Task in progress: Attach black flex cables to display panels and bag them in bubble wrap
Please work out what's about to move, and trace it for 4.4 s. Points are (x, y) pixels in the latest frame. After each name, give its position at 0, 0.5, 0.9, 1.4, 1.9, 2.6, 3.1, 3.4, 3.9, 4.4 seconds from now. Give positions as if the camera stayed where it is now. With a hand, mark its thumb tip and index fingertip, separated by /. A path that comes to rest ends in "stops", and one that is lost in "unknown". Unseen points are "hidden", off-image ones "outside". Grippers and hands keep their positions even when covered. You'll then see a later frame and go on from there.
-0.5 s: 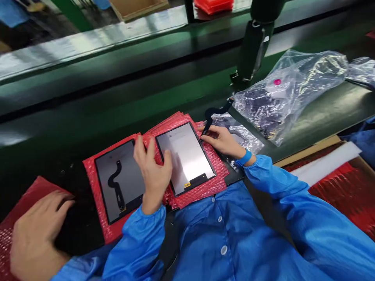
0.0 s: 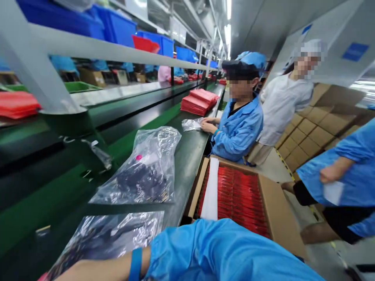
black flex cable: (117, 217) (109, 245) (123, 259) (133, 215) outside outside outside outside outside outside

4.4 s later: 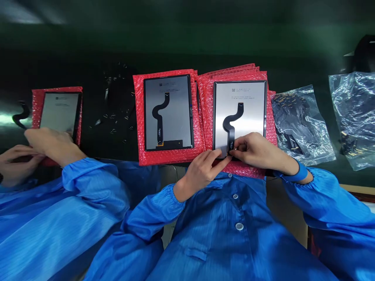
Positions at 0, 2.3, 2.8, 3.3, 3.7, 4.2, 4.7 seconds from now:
display panel with silver back: (240, 119) (219, 114) (158, 113) (164, 105) stops
black flex cable: (228, 122) (207, 107) (143, 107) (152, 102) stops
red bubble wrap bag: (210, 117) (215, 150) (164, 148) (154, 149) stops
black flex cable: hidden hidden hidden (297, 164) (285, 146) (279, 133) (279, 131)
left hand: (221, 161)/(230, 157) (197, 106)/(192, 96) (144, 109)/(137, 102) unknown
right hand: (233, 154)/(234, 159) (264, 127)/(258, 119) (286, 129)/(279, 122) (303, 162)/(296, 162) (287, 146)/(284, 142) (279, 132)/(278, 125) (279, 132)/(277, 129)

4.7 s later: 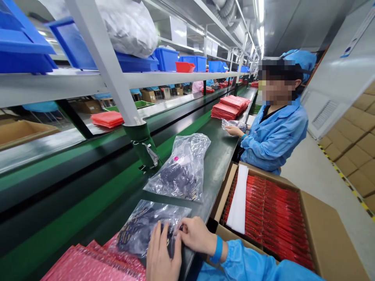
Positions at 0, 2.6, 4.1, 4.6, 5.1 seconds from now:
black flex cable: (175, 233) (95, 242) hidden hidden (79, 251)
red bubble wrap bag: (91, 269) (91, 269) hidden hidden outside
left hand: (175, 238)/(168, 222) outside unknown
right hand: (176, 234)/(174, 233) (125, 263)/(128, 254) unknown

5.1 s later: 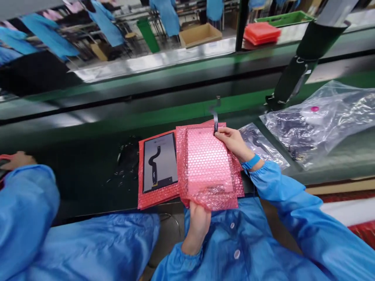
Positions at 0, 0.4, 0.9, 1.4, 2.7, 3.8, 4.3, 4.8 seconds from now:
black flex cable: (215, 115) (224, 107) (213, 111) (215, 114) (217, 156) (213, 160) stops
display panel with silver back: (207, 162) (209, 208) (210, 231) (192, 175) (213, 156) stops
red bubble wrap bag: (208, 165) (217, 149) (215, 150) (224, 157) (208, 131) stops
left hand: (205, 192)/(206, 191) (196, 240)/(196, 237) (163, 279)/(173, 236) (187, 216)/(185, 215) (218, 193)/(217, 186) (222, 194)/(219, 188) (221, 193)/(220, 189) (221, 194)/(218, 191)
right hand: (214, 134)/(214, 134) (223, 121)/(224, 124) (219, 131)/(218, 133) (218, 133)/(219, 133) (218, 182)/(221, 183) (221, 183)/(225, 185) stops

